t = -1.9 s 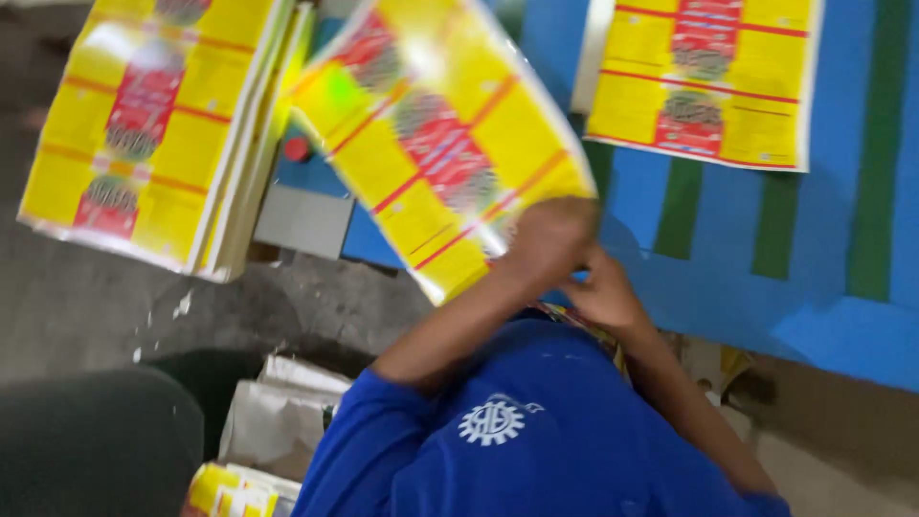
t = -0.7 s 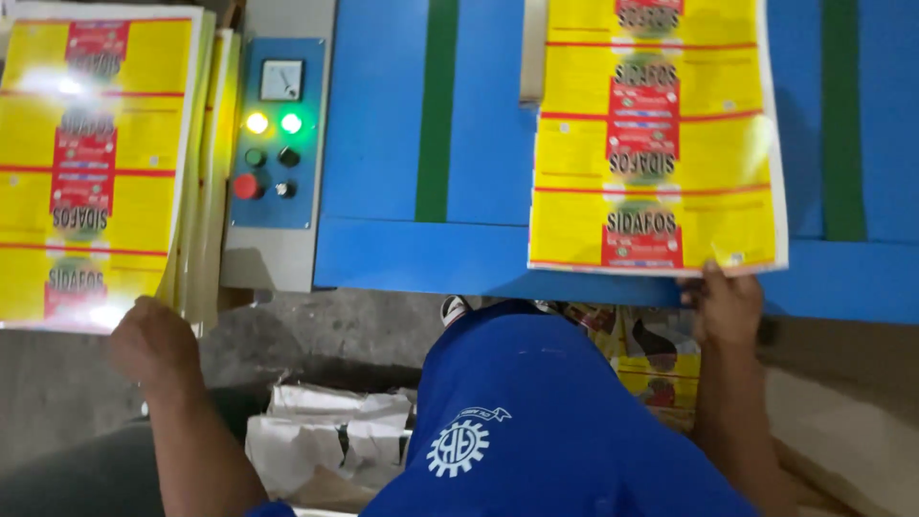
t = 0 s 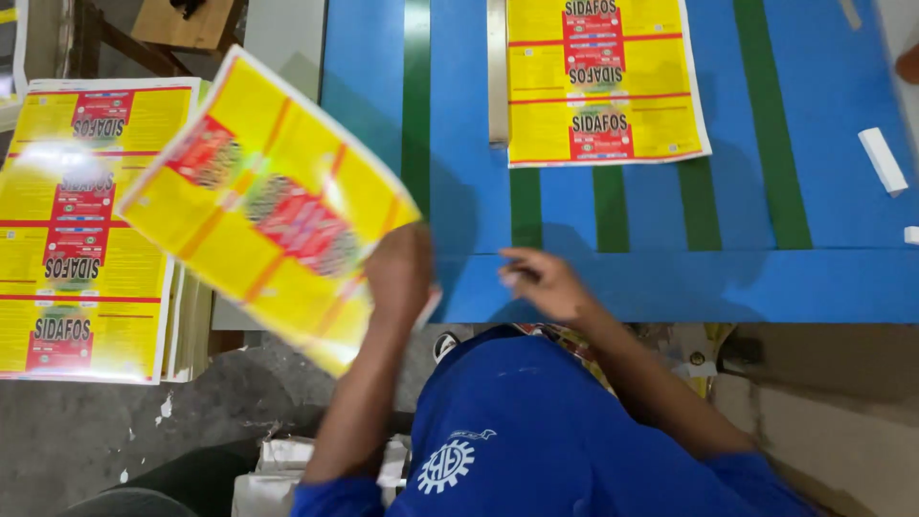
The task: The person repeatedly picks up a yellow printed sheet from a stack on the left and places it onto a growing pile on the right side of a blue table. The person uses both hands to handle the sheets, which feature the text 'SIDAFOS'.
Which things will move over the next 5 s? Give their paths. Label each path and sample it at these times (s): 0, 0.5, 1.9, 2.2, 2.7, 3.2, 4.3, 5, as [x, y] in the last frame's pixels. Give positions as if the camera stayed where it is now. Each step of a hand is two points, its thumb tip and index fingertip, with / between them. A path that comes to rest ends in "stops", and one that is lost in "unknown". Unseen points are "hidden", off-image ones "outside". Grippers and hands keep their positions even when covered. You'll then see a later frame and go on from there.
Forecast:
yellow SIDAFOS sheet: [287, 215] [510, 153] [574, 17] [574, 17] hidden hidden hidden hidden
yellow SIDAFOS sheet: [80, 225] [80, 225] [193, 206] [341, 182] [595, 145] [603, 138] [580, 6] hidden
yellow SIDAFOS sheet: hidden hidden [69, 213] [69, 213] [69, 213] [70, 207] [339, 154] [579, 126]
left hand: [422, 242]/[420, 245] [295, 240]/[288, 219] [311, 264]/[307, 265] [483, 217]/[472, 210] [211, 279]/[144, 278] [144, 335]/[143, 345] [482, 208]/[468, 203] [168, 321]/[129, 319]
right hand: [505, 276]/[506, 245] [618, 255]/[613, 259] [543, 245]/[534, 228] [466, 269]/[465, 248] [684, 266]/[681, 270] [670, 266]/[671, 258] [493, 248]/[483, 246] [701, 283]/[694, 275]

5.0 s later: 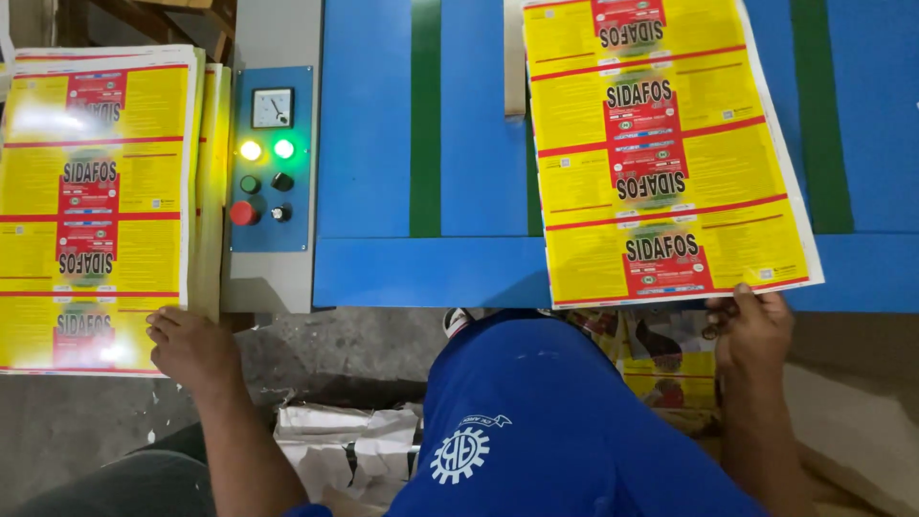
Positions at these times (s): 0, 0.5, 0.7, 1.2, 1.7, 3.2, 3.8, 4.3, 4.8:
yellow SIDAFOS sheet: [649, 142] [650, 57] outside outside outside hidden hidden hidden hidden
yellow SIDAFOS sheet: [89, 217] [109, 222] [125, 223] [396, 168] [597, 153] outside hidden hidden hidden
yellow SIDAFOS sheet: hidden hidden [13, 290] [13, 290] [13, 290] [364, 198] [652, 134] [635, 45] outside
yellow SIDAFOS sheet: hidden hidden hidden hidden hidden [96, 222] [93, 225] [92, 204] [248, 233]
left hand: [195, 316]/[156, 314] [155, 324]/[161, 337] [216, 300]/[218, 300] [512, 196]/[503, 197] [223, 287]/[154, 297] [526, 197]/[508, 193] [200, 359]/[200, 371] [215, 308]/[214, 316] [417, 203]/[410, 218]
right hand: [741, 285]/[734, 276] [709, 163]/[702, 157] [684, 178]/[686, 165] [519, 256]/[516, 224] [705, 279]/[708, 264] [544, 241]/[539, 238] [741, 270]/[736, 266] [697, 162]/[692, 156] [495, 274]/[487, 238]

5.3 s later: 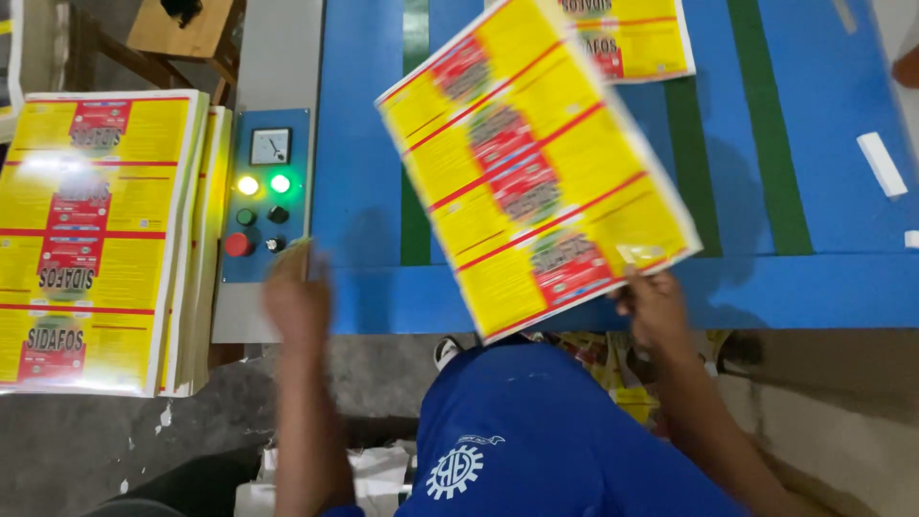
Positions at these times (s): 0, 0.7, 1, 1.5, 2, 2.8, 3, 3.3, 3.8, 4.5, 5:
yellow SIDAFOS sheet: [514, 164] [610, 129] [565, 61] [565, 61] [565, 61] hidden hidden hidden hidden hidden hidden
yellow SIDAFOS sheet: [76, 234] [76, 234] [84, 231] [178, 239] [421, 202] [586, 120] [574, 87] [497, 26] [497, 26] hidden hidden
yellow SIDAFOS sheet: hidden hidden hidden [86, 310] [86, 310] [109, 234] [125, 243] [200, 254] [403, 191] [620, 151] [606, 33]
yellow SIDAFOS sheet: hidden hidden hidden outside outside outside outside outside outside outside [119, 210]
left hand: [322, 253]/[308, 239] [175, 359]/[121, 373] [153, 382]/[154, 392] [319, 264]/[311, 281] [394, 247]/[387, 222] [219, 315]/[208, 331] [238, 297]/[228, 312] [350, 264]/[346, 271] [457, 254]/[440, 222] [177, 332]/[111, 353] [161, 351]/[153, 372]
right hand: [629, 268]/[625, 268] [668, 239]/[665, 232] [667, 202]/[667, 192] [524, 267]/[522, 249] [565, 260]/[560, 270] [668, 226]/[666, 220] [656, 178]/[653, 170] [589, 224]/[584, 215] [563, 260]/[556, 267] [695, 280]/[694, 276] [667, 173]/[661, 166]

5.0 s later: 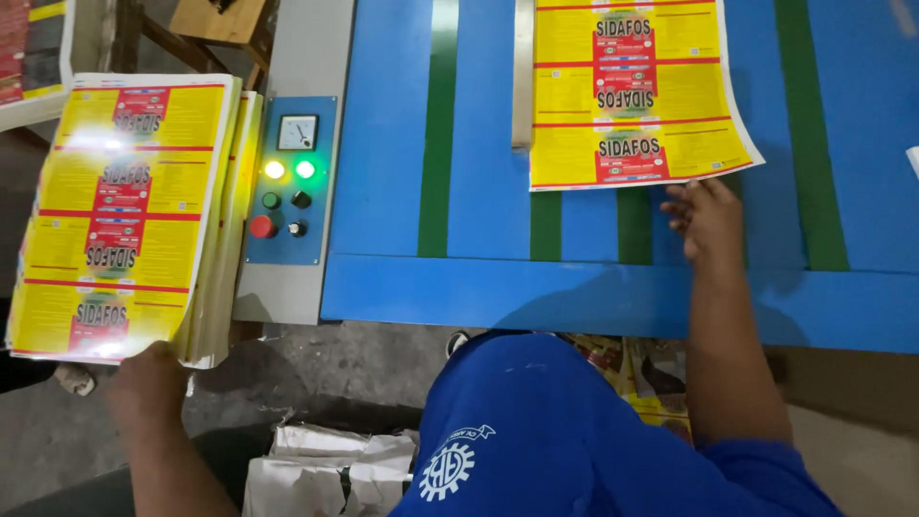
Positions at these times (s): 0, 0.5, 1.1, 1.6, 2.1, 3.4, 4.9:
yellow SIDAFOS sheet: [119, 215] [307, 236] [603, 169] [616, 120] [635, 37] hidden hidden
yellow SIDAFOS sheet: hidden [91, 213] [91, 213] [91, 215] [173, 200] [635, 134] [638, 19]
yellow SIDAFOS sheet: hidden hidden hidden hidden [74, 232] [114, 197] [659, 175]
left hand: [177, 337]/[169, 356] [462, 249]/[457, 252] [218, 287]/[158, 287] [173, 331]/[153, 336] [266, 275]/[267, 281] [179, 325]/[169, 334] [210, 312]/[144, 329]
right hand: [691, 182]/[685, 174] [506, 296]/[498, 268] [696, 304]/[695, 299] [676, 242]/[674, 234] [630, 230]/[625, 221] [703, 263]/[700, 257] [749, 326]/[751, 314]

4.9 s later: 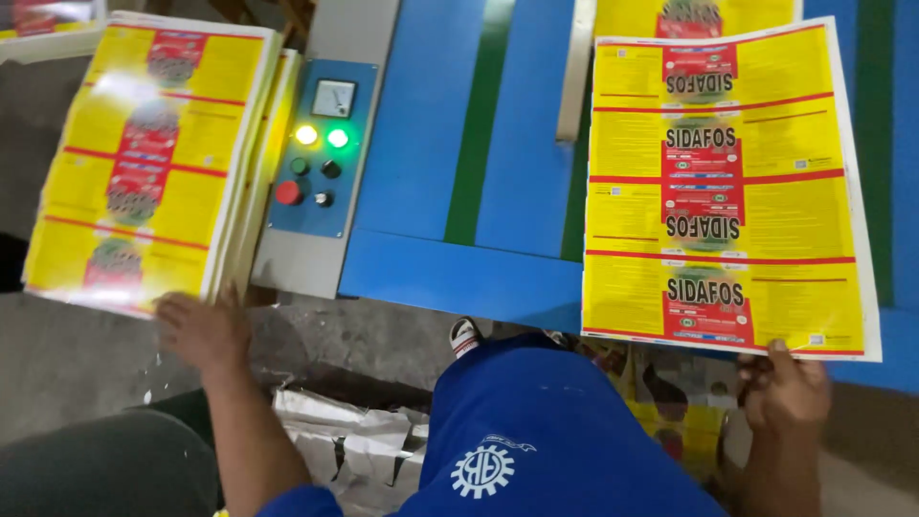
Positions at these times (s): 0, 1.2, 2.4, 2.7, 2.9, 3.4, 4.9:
yellow SIDAFOS sheet: [704, 181] [662, 25] hidden hidden hidden hidden hidden
yellow SIDAFOS sheet: [141, 161] [374, 211] [684, 132] [667, 48] [667, 48] [667, 48] hidden
yellow SIDAFOS sheet: hidden [115, 187] [139, 166] [151, 176] [230, 203] [483, 175] [715, 38]
yellow SIDAFOS sheet: hidden hidden hidden hidden [91, 190] [91, 190] [395, 202]
left hand: [227, 283]/[161, 296] [528, 264]/[516, 255] [176, 300]/[173, 315] [198, 288]/[196, 293] [339, 258]/[337, 261] [506, 239]/[494, 204] [476, 235]/[476, 234]
right hand: [772, 340]/[774, 328] [515, 305]/[511, 272] [726, 256]/[721, 250] [721, 218]/[719, 215] [614, 248]/[613, 232] [634, 263]/[624, 260] [574, 273]/[572, 255]

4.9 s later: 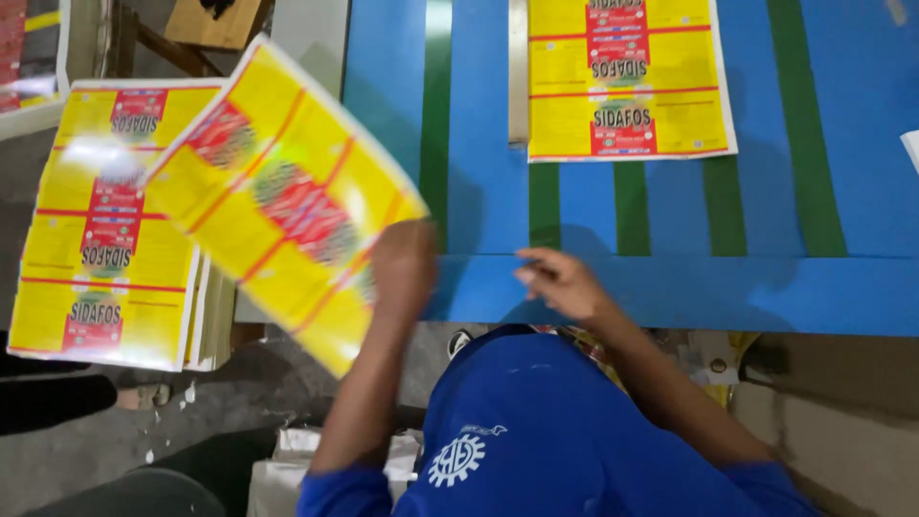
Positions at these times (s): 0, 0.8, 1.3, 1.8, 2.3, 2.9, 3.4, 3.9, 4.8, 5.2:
yellow SIDAFOS sheet: [304, 213] [614, 170] [605, 130] [544, 47] [544, 47] hidden hidden hidden hidden hidden
yellow SIDAFOS sheet: [112, 217] [112, 217] [109, 208] [136, 230] [419, 176] [629, 179] [611, 89] [580, 17] hidden hidden
yellow SIDAFOS sheet: hidden hidden hidden outside outside outside [94, 204] [337, 204] [636, 169] [613, 94]
yellow SIDAFOS sheet: hidden hidden hidden hidden hidden hidden hidden [73, 218] [97, 200] [108, 206]
left hand: [428, 242]/[427, 241] [178, 316]/[134, 327] [147, 330]/[142, 347] [241, 288]/[242, 288] [484, 236]/[466, 216] [181, 333]/[137, 341] [185, 302]/[177, 318] [516, 248]/[503, 233] [170, 330]/[161, 344] [152, 314]/[153, 329]
right hand: [534, 270]/[532, 254] [734, 314]/[733, 305] [690, 260]/[687, 250] [599, 234]/[600, 222] [556, 257]/[549, 259] [721, 318]/[718, 315] [685, 205]/[681, 200] [501, 278]/[502, 252] [710, 308]/[708, 304] [689, 201]/[687, 194]

